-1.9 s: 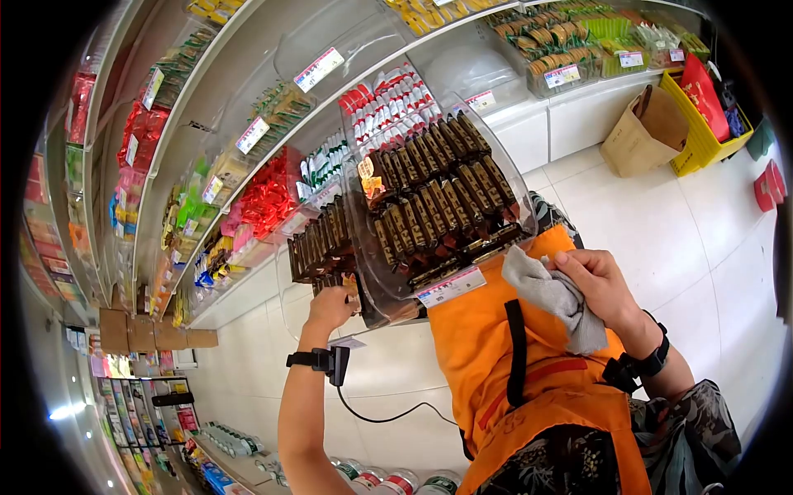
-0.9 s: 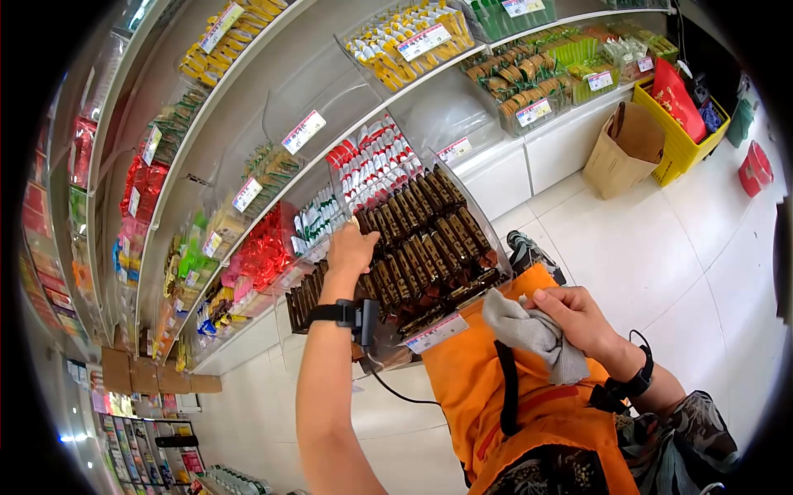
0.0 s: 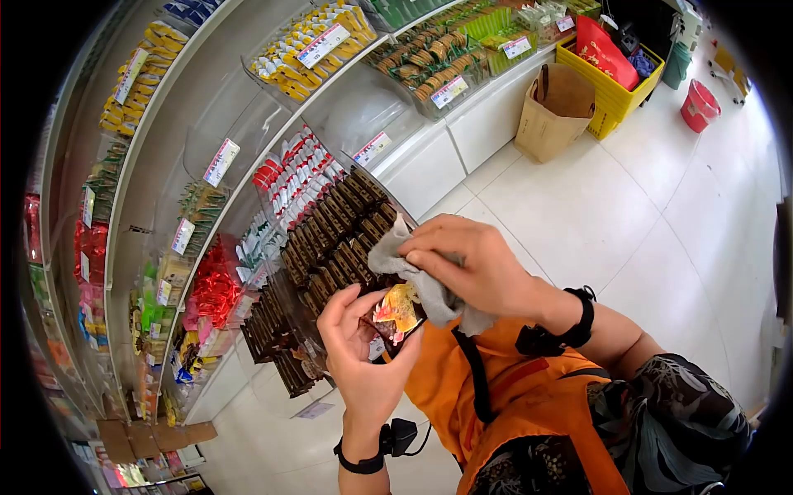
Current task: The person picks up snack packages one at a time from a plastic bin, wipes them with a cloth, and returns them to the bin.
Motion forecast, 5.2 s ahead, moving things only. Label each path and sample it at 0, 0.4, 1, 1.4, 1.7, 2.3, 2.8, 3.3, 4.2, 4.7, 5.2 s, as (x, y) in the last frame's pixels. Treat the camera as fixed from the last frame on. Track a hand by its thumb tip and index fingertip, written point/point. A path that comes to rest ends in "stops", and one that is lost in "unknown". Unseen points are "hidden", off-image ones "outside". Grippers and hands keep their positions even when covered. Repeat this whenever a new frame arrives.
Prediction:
gray cloth: (419, 275) (416, 345) (437, 288) (470, 293) (477, 290) (477, 287) (481, 288) stops
brown snack package: (396, 314) (359, 310) (249, 379) (319, 364) (299, 354) (298, 350) (298, 352) (302, 349) (310, 363) stops
left hand: (417, 330)/(356, 286) (338, 315)/(346, 285) (231, 378)/(253, 362) (322, 349)/(322, 347) (323, 355)/(309, 354) (315, 368)/(309, 356) (309, 361)/(295, 360) (315, 354)/(286, 345) (316, 385)/(311, 358) (276, 372)/(269, 354) (413, 258)/(399, 254)
right hand: (419, 268)/(410, 255) (409, 312)/(405, 299) (443, 254)/(439, 246) (468, 258)/(467, 257) (475, 256)/(474, 257) stops

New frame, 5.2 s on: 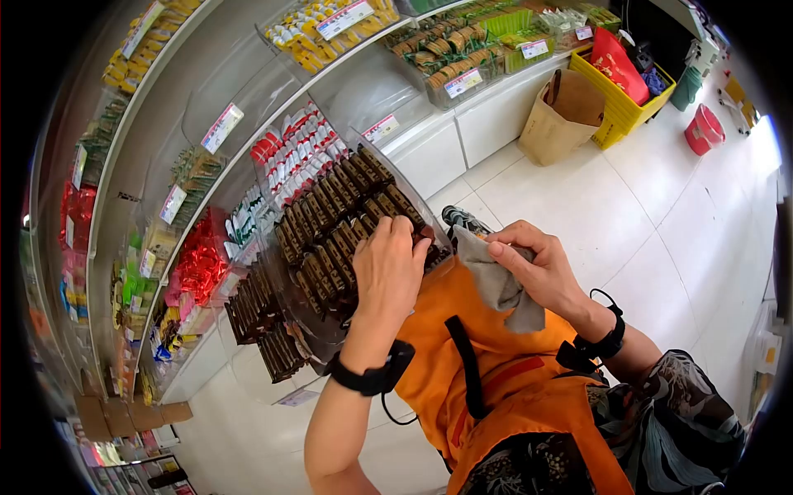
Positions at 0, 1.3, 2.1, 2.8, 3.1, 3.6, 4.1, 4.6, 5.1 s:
gray cloth: (498, 280) (380, 265) (418, 332) (460, 324) (480, 315) (481, 313) (485, 305) (488, 304) (492, 306)
brown snack package: hidden (401, 332) (360, 376) (273, 358) (294, 354) (301, 360) (301, 355) (290, 350) (290, 350)
left hand: (421, 242)/(407, 237) (358, 279)/(357, 281) (342, 331)/(335, 317) (268, 323)/(261, 326) (297, 324)/(288, 311) (310, 360)/(322, 338) (310, 355)/(316, 337) (304, 364)/(294, 336) (304, 362)/(288, 334)
right hand: (493, 250)/(488, 248) (399, 290)/(380, 259) (380, 283)/(362, 289) (447, 280)/(447, 315) (470, 270)/(470, 305) (470, 269)/(469, 301) (476, 263)/(478, 295) stops

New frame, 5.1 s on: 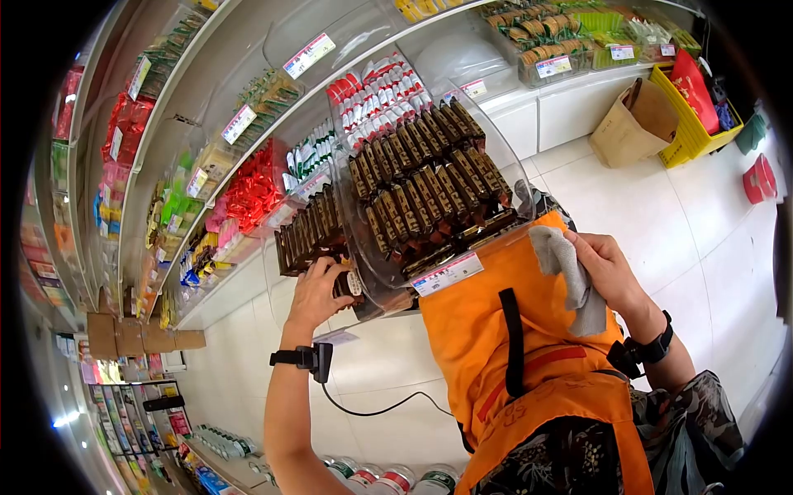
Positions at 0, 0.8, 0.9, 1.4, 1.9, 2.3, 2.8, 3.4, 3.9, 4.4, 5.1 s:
gray cloth: (567, 277) (578, 276) (580, 274) (589, 270) (584, 226) (496, 198) (549, 239) (558, 279) (581, 273) stops
brown snack package: (349, 283) (366, 276) (366, 276) (366, 276) (366, 276) (366, 276) (366, 276) hidden hidden hidden hidden
brown snack package: hidden hidden hidden hidden (492, 185) (494, 225) (516, 244) (340, 279) (357, 294) (358, 290) (357, 283)
left hand: (351, 303)/(341, 271) (328, 301)/(337, 268) (305, 276)/(310, 262) (494, 196)/(508, 174) (447, 175)/(456, 170) (463, 214)/(464, 216) (456, 217)/(460, 223) (319, 248)/(315, 252) (358, 279)/(361, 267) (362, 316)/(361, 285) (363, 301)/(366, 264)
right hand: (568, 232)/(560, 264) (576, 233)/(570, 265) (578, 231)/(572, 264) (590, 223)/(574, 256) (592, 195)/(573, 184) (526, 200)/(522, 171) (521, 197)/(507, 210) (553, 223)/(554, 255) (579, 222)/(589, 254) (581, 223)/(592, 254) (579, 227)/(584, 258)

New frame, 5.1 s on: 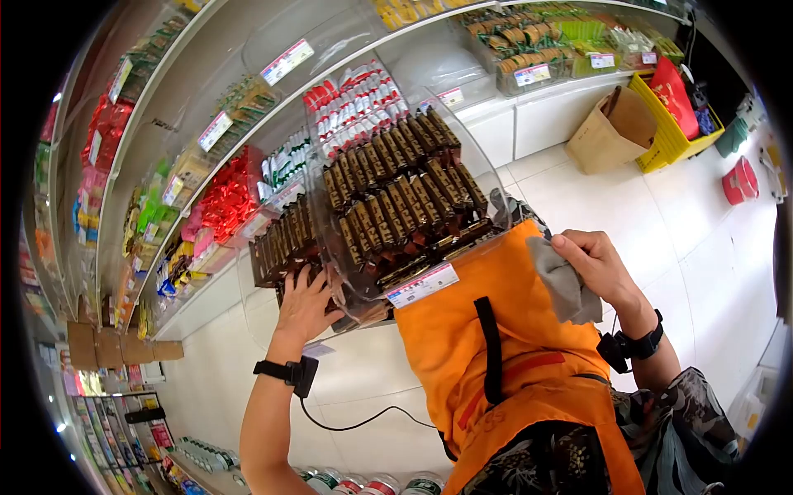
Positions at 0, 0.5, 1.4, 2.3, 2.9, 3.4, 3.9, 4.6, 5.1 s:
gray cloth: (564, 281) (549, 258) (566, 232) (499, 298) (442, 242) (471, 316) (514, 296) (536, 288) (540, 274)
brown snack package: hidden hidden (451, 199) (435, 246) (482, 304) (369, 287) (330, 281) (337, 286) hidden
left hand: (338, 313)/(340, 275) (368, 236)/(362, 224) (397, 208)/(413, 203) (388, 237)/(424, 209) (445, 268)/(465, 255) (344, 273)/(329, 258) (331, 269)/(314, 262) (340, 301)/(343, 290) (382, 236)/(382, 214)
right hand: (555, 237)/(561, 267) (549, 230)/(535, 228) (572, 222)/(558, 198) (485, 264)/(478, 247) (455, 242)/(456, 243) (459, 251)/(454, 288) (512, 237)/(501, 270) (536, 234)/(520, 262) (549, 220)/(523, 248)

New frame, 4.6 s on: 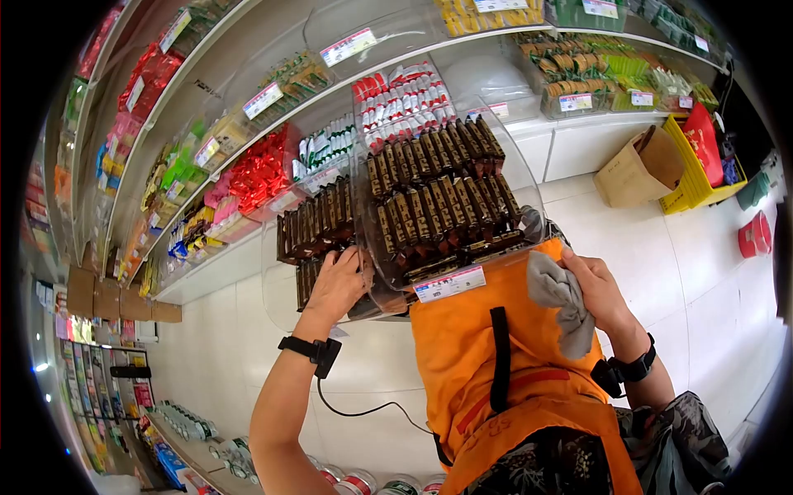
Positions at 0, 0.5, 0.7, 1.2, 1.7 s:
gray cloth: (560, 301) (565, 288) (573, 289) (594, 249) (527, 221)
brown snack package: hidden hidden hidden (504, 205) (503, 268)
left hand: (364, 288)/(368, 277) (427, 227)/(431, 206) (481, 227)/(501, 208) (483, 172)/(491, 171) (472, 206)/(515, 208)
right hand: (567, 249)/(548, 275) (580, 239)/(552, 262) (585, 246)/(564, 271) (619, 205)/(596, 213) (516, 288)/(513, 260)

